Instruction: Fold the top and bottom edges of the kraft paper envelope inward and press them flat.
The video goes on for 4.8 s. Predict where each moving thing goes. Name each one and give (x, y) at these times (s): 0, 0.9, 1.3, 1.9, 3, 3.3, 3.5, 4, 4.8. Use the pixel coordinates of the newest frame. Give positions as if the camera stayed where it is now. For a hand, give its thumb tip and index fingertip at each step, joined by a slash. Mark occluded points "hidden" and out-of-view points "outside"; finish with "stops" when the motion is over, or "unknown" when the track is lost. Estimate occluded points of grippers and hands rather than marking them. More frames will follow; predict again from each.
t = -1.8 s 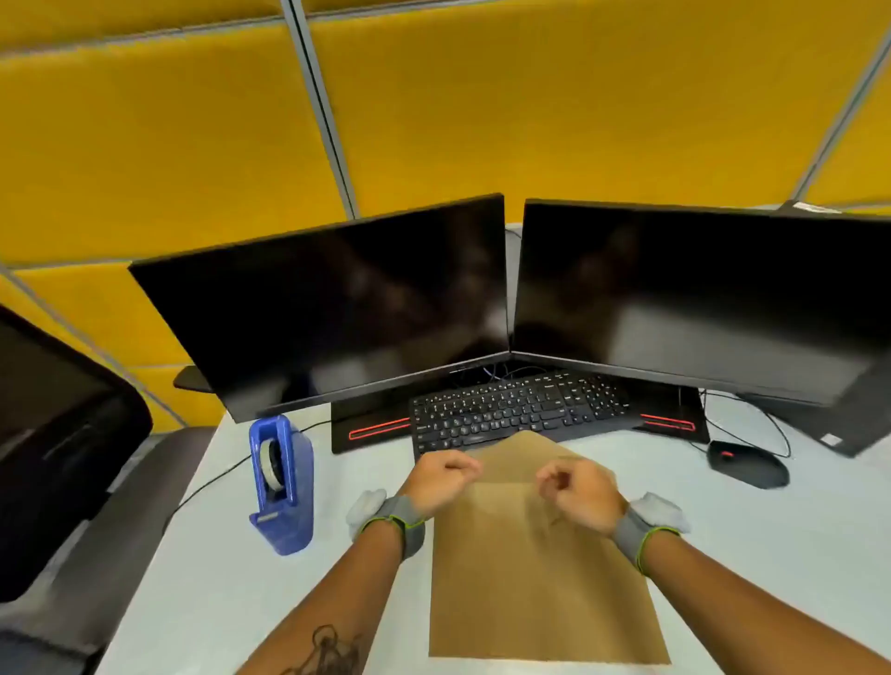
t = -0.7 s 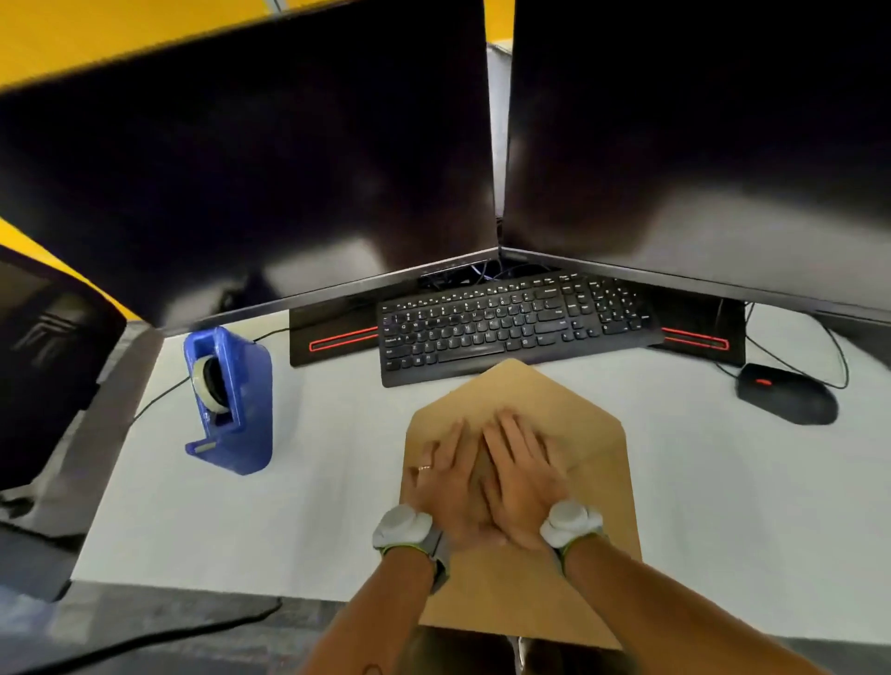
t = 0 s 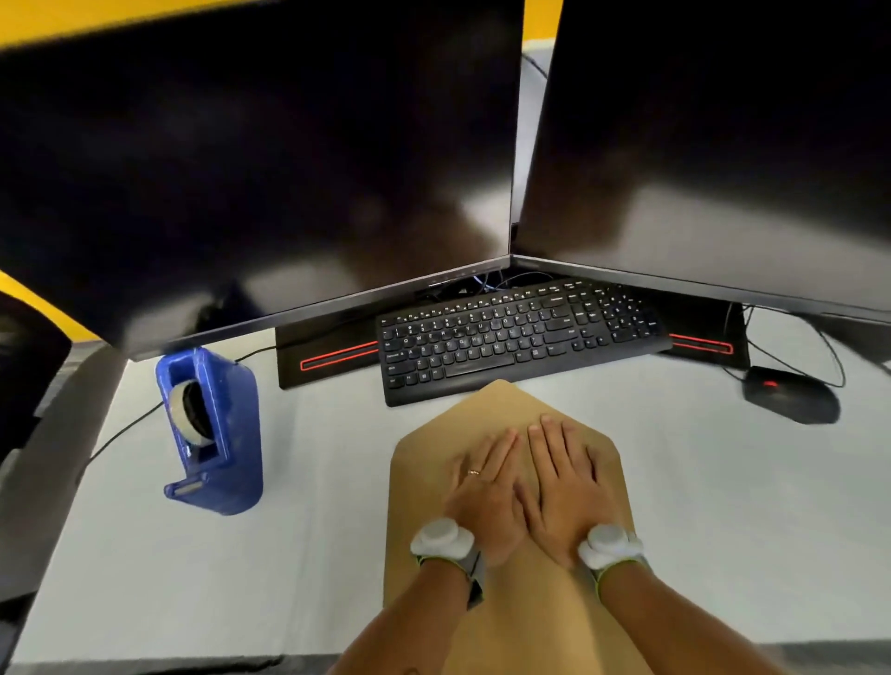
brown kraft paper envelope: (512, 546) (527, 520) (516, 544) (515, 541) (516, 515) (527, 512) stops
left hand: (518, 481)/(519, 435) (423, 434)/(430, 430) (450, 507)/(474, 466) (493, 480)/(505, 464) (482, 470)/(463, 421) (497, 474)/(472, 421) (478, 463)/(464, 418) (513, 482)/(506, 431) (460, 447)/(454, 407)
right hand: (522, 479)/(539, 428) (593, 428)/(584, 415) (587, 493)/(576, 468) (547, 483)/(548, 479) (561, 470)/(588, 427) (503, 469)/(506, 429) (518, 464)/(529, 421) (564, 454)/(591, 414) (545, 454)/(576, 416)

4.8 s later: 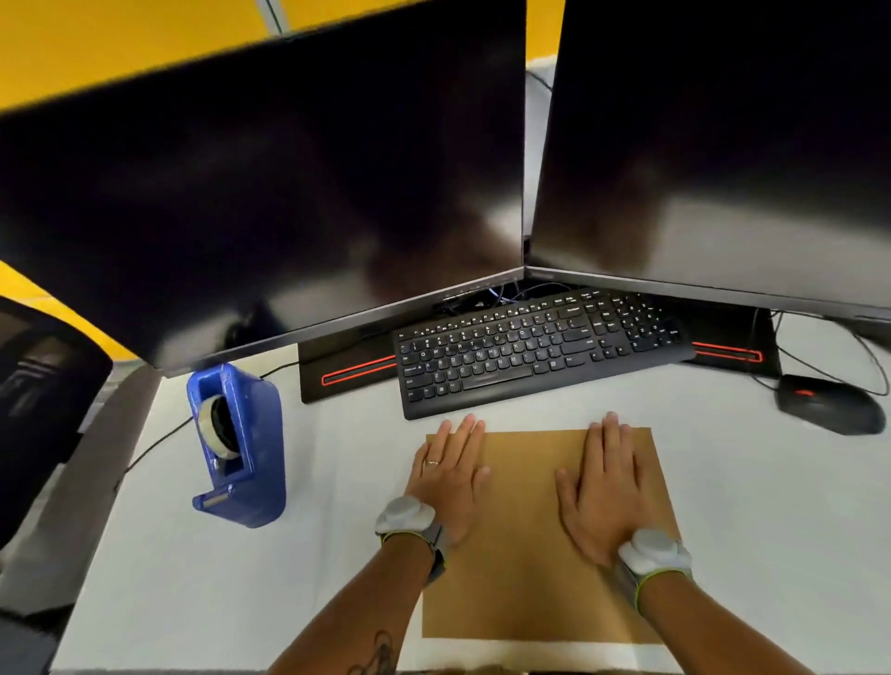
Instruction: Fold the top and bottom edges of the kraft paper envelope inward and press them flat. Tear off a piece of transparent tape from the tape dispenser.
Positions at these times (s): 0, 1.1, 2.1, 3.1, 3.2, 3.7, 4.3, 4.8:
left hand: (480, 462)/(473, 421) (499, 505)/(481, 451) (517, 535)/(514, 478) (171, 508)/(175, 481) (181, 505)/(175, 470) (216, 511)/(221, 481) stops
right hand: (567, 469)/(598, 430) (540, 496)/(578, 446) (582, 472)/(637, 432) (242, 498)/(232, 503) (228, 480)/(219, 485) (222, 469)/(229, 488) (218, 470)/(216, 494) (228, 473)/(224, 482)

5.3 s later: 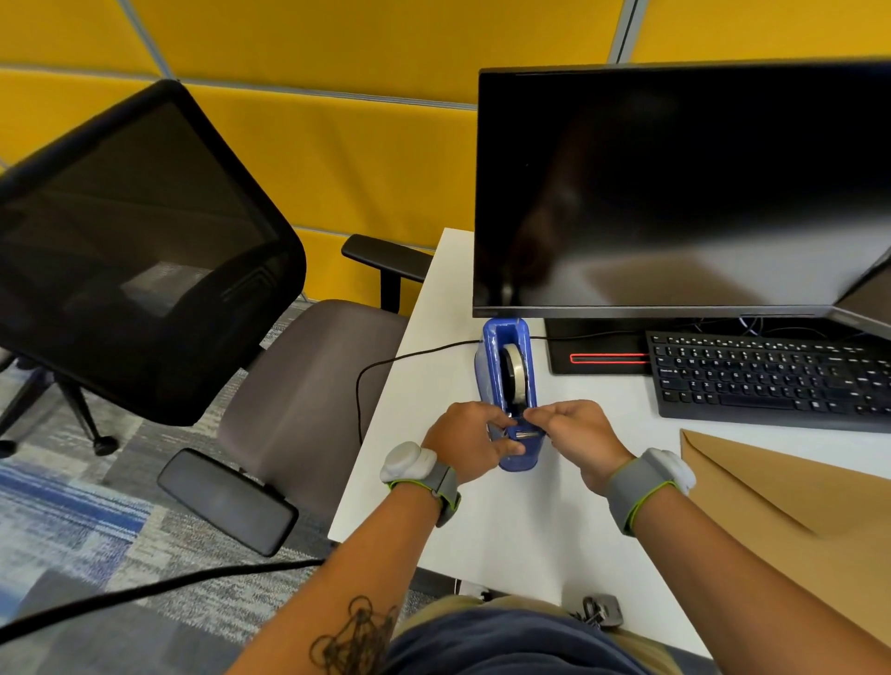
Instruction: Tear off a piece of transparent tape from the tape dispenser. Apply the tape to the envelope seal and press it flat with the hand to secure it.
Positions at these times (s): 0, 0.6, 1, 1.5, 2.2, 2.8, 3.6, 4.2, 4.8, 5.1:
piece of transparent tape: hidden hidden (524, 432) (526, 442) (527, 443) (551, 481) (684, 521) (852, 541) (852, 510) (844, 516)
left hand: (520, 446)/(513, 424) (521, 445)/(512, 425) (522, 445)/(513, 424) (521, 444)/(514, 423) (519, 448)/(514, 424) (509, 449)/(504, 422) (686, 517)/(680, 521) (837, 538)/(841, 545) (844, 521)/(854, 521) (838, 521)/(841, 520)
right hand: (527, 409)/(523, 417) (528, 413)/(534, 406) (528, 437)/(550, 422) (526, 445)/(545, 431) (527, 440)/(558, 424) (553, 479)/(576, 462) (693, 524)/(709, 496) (861, 540)/(856, 520) (870, 515)/(850, 519) (856, 513)/(844, 519)

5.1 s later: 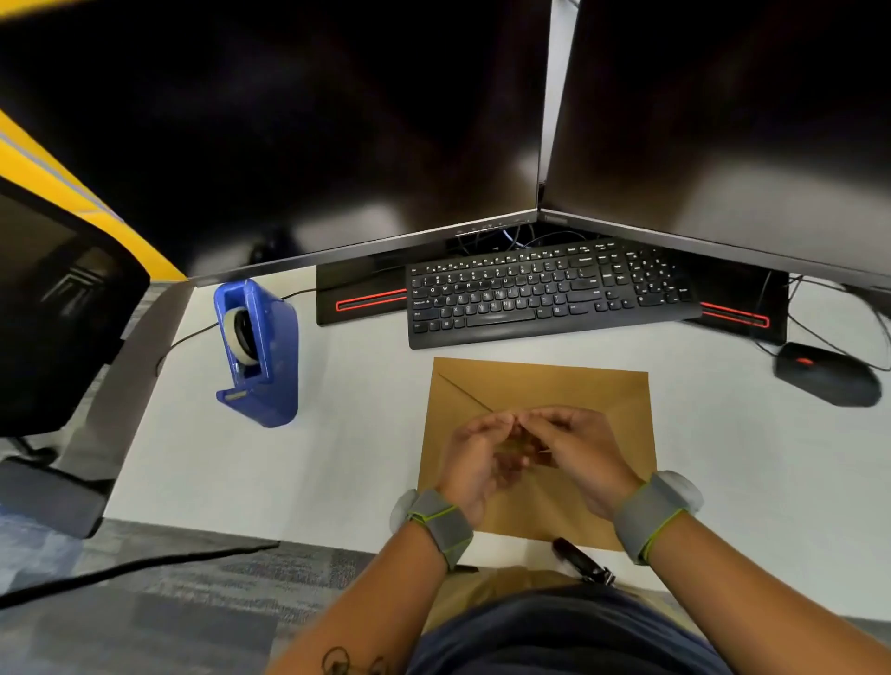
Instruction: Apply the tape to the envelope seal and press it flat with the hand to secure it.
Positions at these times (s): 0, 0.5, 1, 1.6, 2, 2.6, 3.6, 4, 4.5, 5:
piece of transparent tape: (517, 418) (558, 408) (546, 421) (558, 416) (563, 415) (564, 416) (547, 426) (540, 432) stops
left hand: (513, 423)/(522, 421) (500, 416)/(507, 396) (523, 417)/(502, 376) (527, 413)/(485, 354) (519, 413)/(484, 373) stops
right hand: (519, 414)/(512, 420) (561, 398)/(559, 404) (545, 424)/(571, 384) (556, 413)/(629, 358) (564, 414)/(619, 352) (561, 417)/(611, 358) (553, 428)/(553, 432) (547, 427)/(544, 438) (537, 428)/(539, 440) (536, 431)/(541, 444)

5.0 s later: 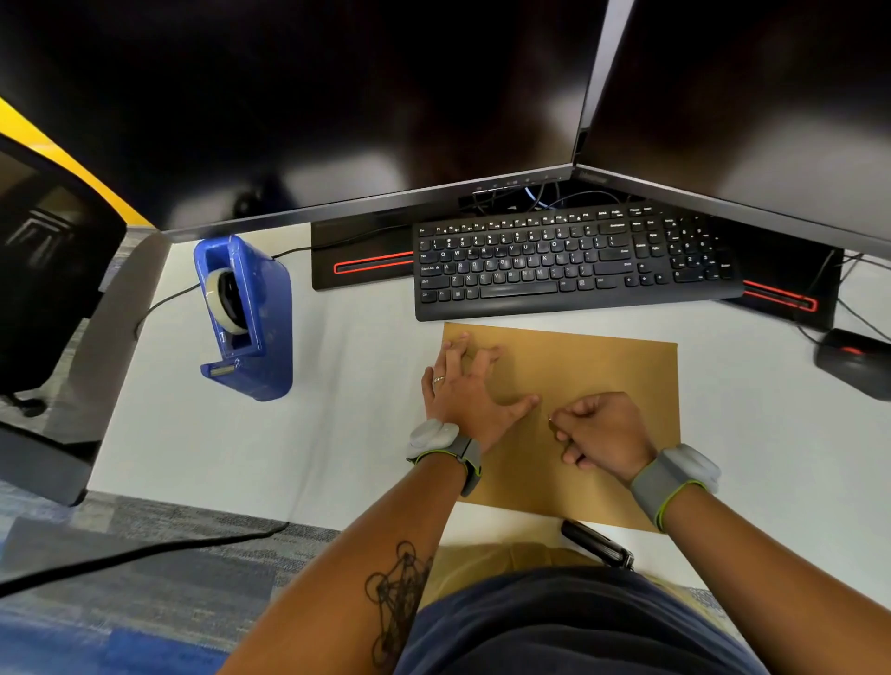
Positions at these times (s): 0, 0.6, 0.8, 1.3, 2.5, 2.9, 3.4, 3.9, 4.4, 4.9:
left hand: (538, 394)/(499, 348) (537, 394)/(500, 348) (537, 394)/(500, 348) (538, 395)/(499, 348) (523, 409)/(531, 368) (500, 409)/(508, 366) (521, 425)/(536, 379) (486, 398)/(496, 350) (492, 397)/(501, 350) (517, 498)/(511, 395)
right hand: (552, 416)/(557, 430) (551, 418)/(559, 425) (551, 422)/(561, 428) (572, 413)/(580, 428) (589, 406)/(590, 384) (601, 411)/(627, 368) (612, 413)/(656, 374) (591, 403)/(625, 359) (612, 400)/(649, 364) (578, 487)/(631, 390)

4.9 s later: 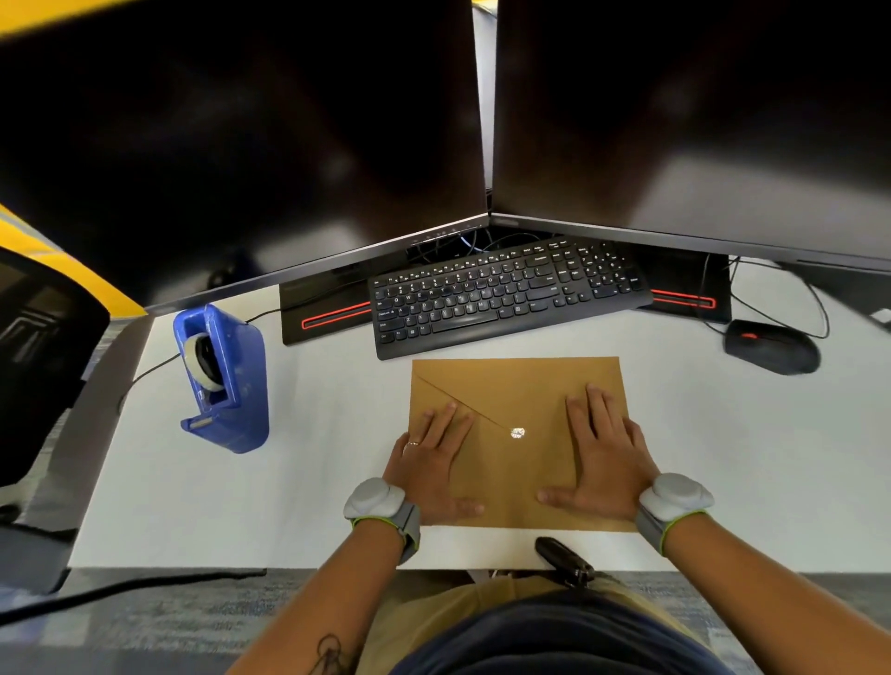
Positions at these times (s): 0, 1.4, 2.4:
left hand: (485, 508)/(469, 414) (471, 529)/(465, 438) (477, 518)/(463, 444)
right hand: (537, 488)/(574, 395) (537, 506)/(577, 415) (544, 522)/(574, 413)

